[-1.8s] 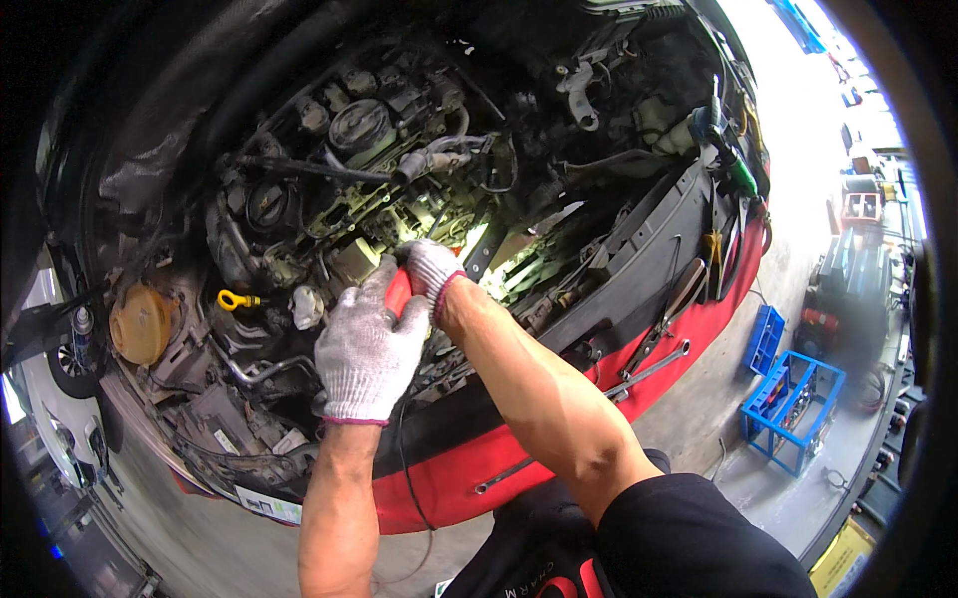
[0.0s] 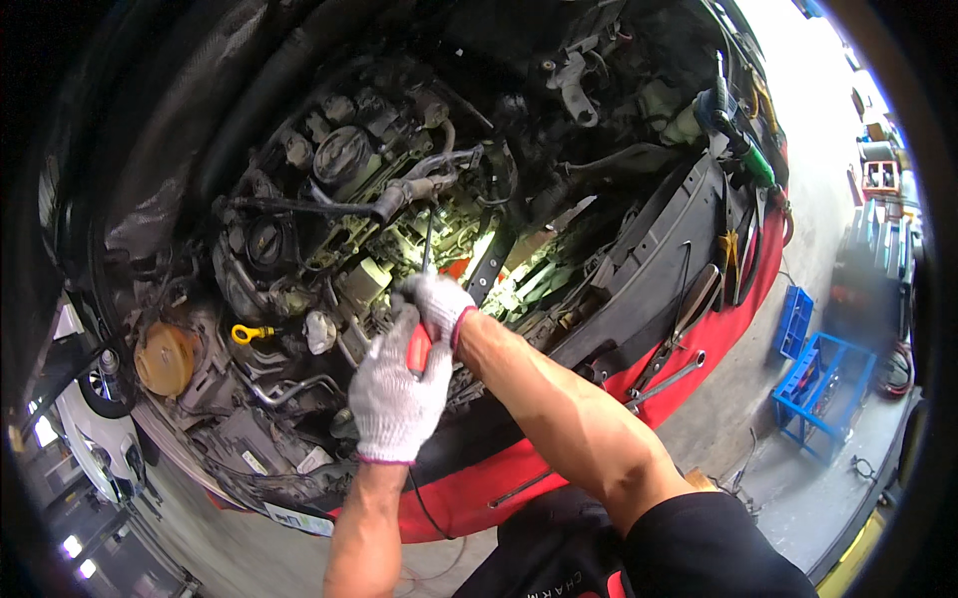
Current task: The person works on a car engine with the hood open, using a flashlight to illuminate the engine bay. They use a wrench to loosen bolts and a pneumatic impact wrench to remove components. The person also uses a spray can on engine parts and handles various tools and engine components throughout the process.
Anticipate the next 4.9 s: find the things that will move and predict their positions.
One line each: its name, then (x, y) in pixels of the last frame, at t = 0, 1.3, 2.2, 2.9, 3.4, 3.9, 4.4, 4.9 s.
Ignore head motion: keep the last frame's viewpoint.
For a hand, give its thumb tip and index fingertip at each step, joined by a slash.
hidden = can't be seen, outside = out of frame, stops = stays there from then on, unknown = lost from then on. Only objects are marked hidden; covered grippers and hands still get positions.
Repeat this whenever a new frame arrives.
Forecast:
long red-handled screwdriver: (424, 299) (425, 333) (734, 188) (735, 199) (741, 209) (744, 218) stops
left hand: (439, 349)/(408, 314) (425, 417)/(405, 369) (437, 224)/(416, 226) (433, 221)/(419, 217) (439, 217)/(423, 208) (425, 217)/(415, 214) (415, 240)/(398, 222) (441, 244)/(414, 231)
right hand: (400, 294)/(396, 304) (407, 331)/(406, 348) (755, 246)/(754, 220) (749, 228)/(748, 210) (748, 242)/(748, 228) (739, 248)/(739, 239) (720, 314)/(715, 304) (670, 337)/(660, 325)

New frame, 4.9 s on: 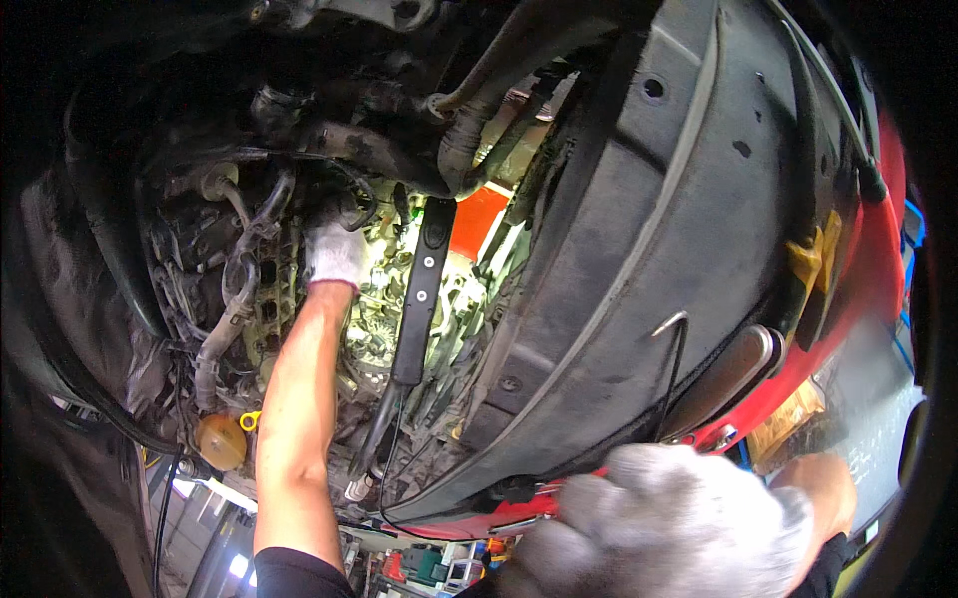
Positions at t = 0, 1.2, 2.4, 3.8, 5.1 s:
black LED bar work light: (422, 292) (422, 292) (422, 292) (422, 292) (367, 433)
left hand: (388, 231)/(357, 224) (366, 192)/(353, 190) (400, 280)/(395, 301) (404, 247)/(388, 248) (361, 486)/(350, 436)
right hand: outside/(533, 590) (416, 512)/(422, 495) (454, 478)/(411, 455) (478, 488)/(439, 462) unknown

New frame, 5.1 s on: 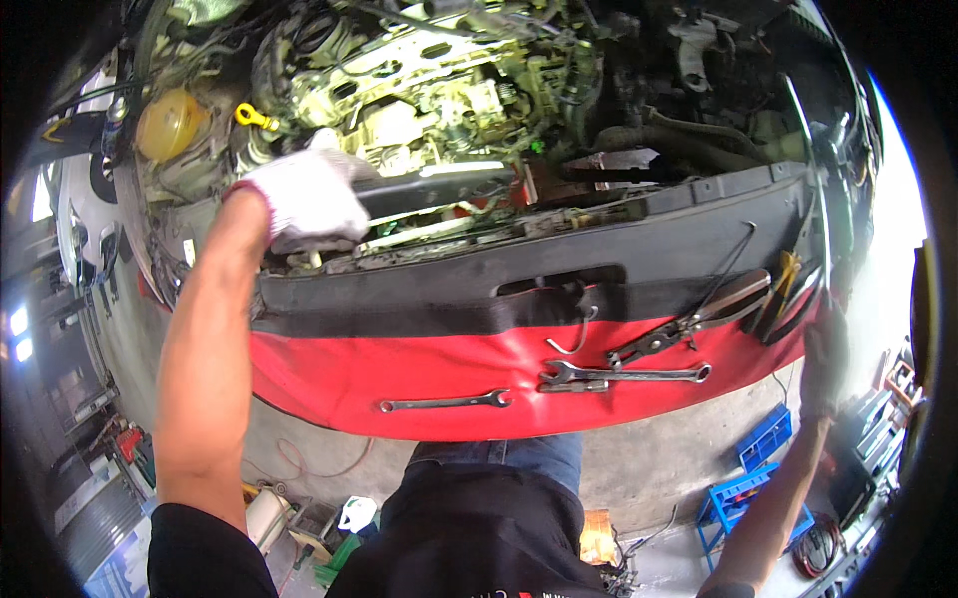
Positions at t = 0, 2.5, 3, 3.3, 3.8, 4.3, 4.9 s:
long red-handled screwdriver: (826, 254) hidden hidden hidden (799, 206) (796, 204) (613, 97)
black LED bar work light: (419, 191) (451, 195) (443, 171) (523, 160) (538, 152) (511, 169) (443, 176)
left hand: (351, 229)/(370, 191) (407, 219)/(388, 177) (404, 203)/(376, 167) (481, 187)/(461, 153) (495, 186)/(476, 151) (464, 203)/(445, 164) (417, 221)/(398, 189)

